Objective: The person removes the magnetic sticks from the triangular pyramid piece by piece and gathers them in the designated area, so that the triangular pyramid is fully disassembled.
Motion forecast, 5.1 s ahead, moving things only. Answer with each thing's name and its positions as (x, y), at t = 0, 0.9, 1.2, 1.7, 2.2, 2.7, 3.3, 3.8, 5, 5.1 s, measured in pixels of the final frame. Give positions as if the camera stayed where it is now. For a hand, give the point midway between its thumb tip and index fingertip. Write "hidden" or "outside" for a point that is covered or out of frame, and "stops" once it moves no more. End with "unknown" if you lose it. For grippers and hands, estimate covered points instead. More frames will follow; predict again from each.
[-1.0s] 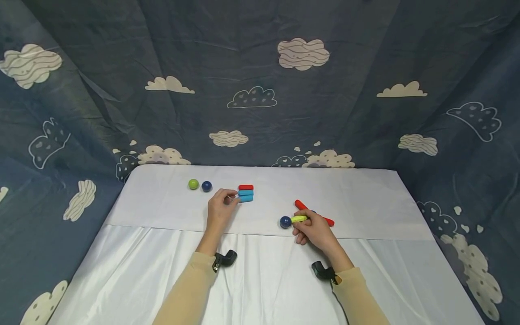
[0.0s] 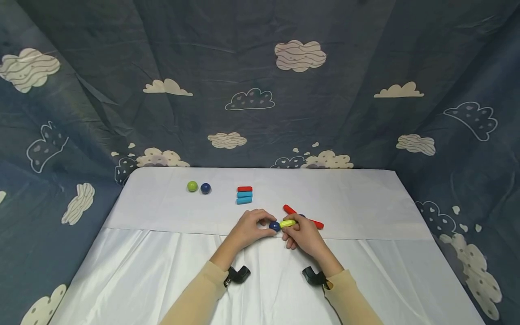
dark blue magnetic ball: (275, 227) (268, 216) (251, 203) (208, 189) (183, 186) (179, 185) (180, 187) hidden (182, 189) (182, 189)
yellow magnetic stick: (288, 223) (288, 224) (288, 223) (288, 223) (288, 223) (287, 224) (287, 223) (287, 223) (283, 233) (285, 234)
red magnetic stick: (290, 210) (290, 210) (290, 210) (290, 210) (290, 210) (290, 210) (290, 210) (287, 210) (273, 221) (273, 222)
red magnetic stick: (318, 224) (317, 224) (318, 225) (318, 225) (318, 224) (317, 225) (317, 225) (315, 222) (295, 209) (295, 207)
left hand: (283, 225) (277, 214) (258, 202) (216, 188) (190, 185) (186, 184) (185, 185) (202, 181) (277, 221) (278, 222)

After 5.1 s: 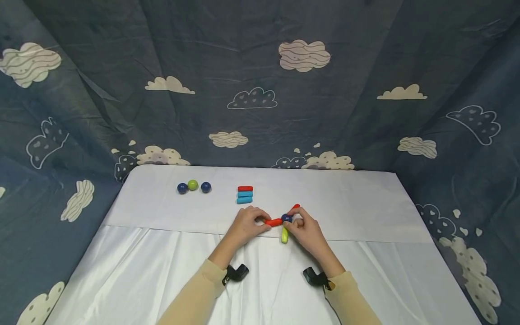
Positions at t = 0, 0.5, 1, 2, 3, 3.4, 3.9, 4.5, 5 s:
red magnetic stick: (274, 222) (277, 226) (273, 222) (273, 223) (271, 219) (254, 208) (242, 205) stops
red magnetic stick: (296, 208) (294, 208) (291, 209) (290, 210) (292, 210) (292, 210) (291, 210) (292, 210) (282, 212)
left hand: (278, 223) (280, 227) (278, 220) (278, 222) (275, 217) (258, 207) (247, 205) (246, 203) (261, 205)

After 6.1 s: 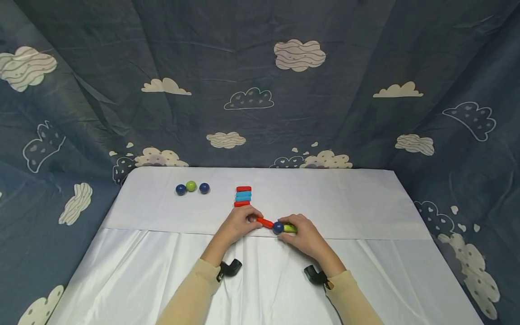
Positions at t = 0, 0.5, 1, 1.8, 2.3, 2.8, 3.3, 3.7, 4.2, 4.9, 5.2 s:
red magnetic stick: (265, 223) (266, 224) (266, 225) (257, 213) (247, 210) (242, 210) stops
left hand: (270, 220) (271, 222) (270, 223) (261, 214) (251, 209) (247, 208) (245, 209) (251, 209) (274, 219) (281, 226) (279, 223)

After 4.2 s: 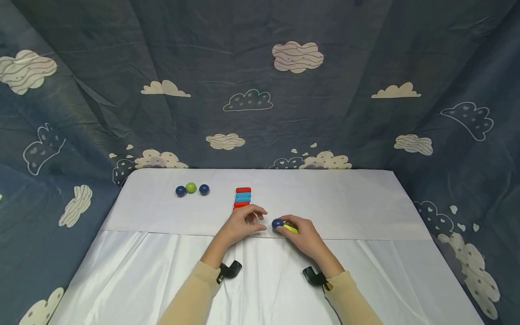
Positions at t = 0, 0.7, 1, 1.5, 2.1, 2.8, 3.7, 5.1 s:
dark blue magnetic ball: (277, 224) (271, 226) (269, 223) (268, 221) (269, 222) (268, 222) (230, 197) (189, 196)
yellow magnetic stick: (290, 228) (286, 227) (284, 223) (283, 222) (284, 222) (289, 217) stops
left hand: (274, 220) (280, 226) (278, 223) (277, 221) (278, 222) (277, 222) (239, 197) (197, 196)
right hand: (285, 223) (284, 224) (289, 223) (292, 222) (293, 222) (299, 217) stops

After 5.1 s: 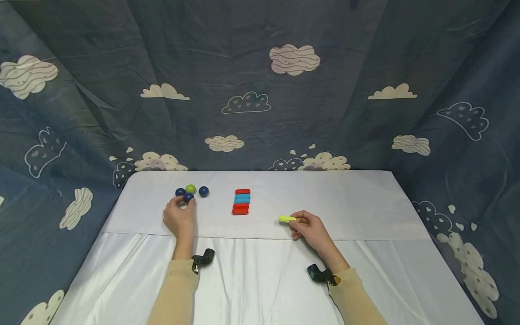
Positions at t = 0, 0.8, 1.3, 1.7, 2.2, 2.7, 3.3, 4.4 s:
yellow magnetic stick: (288, 218) (287, 219) (287, 219) (282, 221) (277, 223) (271, 223) (246, 217) (240, 217)
left hand: (196, 198) (194, 192) (260, 202) (278, 218) (280, 223) (274, 222) (248, 216) (242, 216)
right hand: (298, 219) (297, 220) (296, 220) (292, 221) (287, 224) (281, 223) (258, 218) (255, 216)

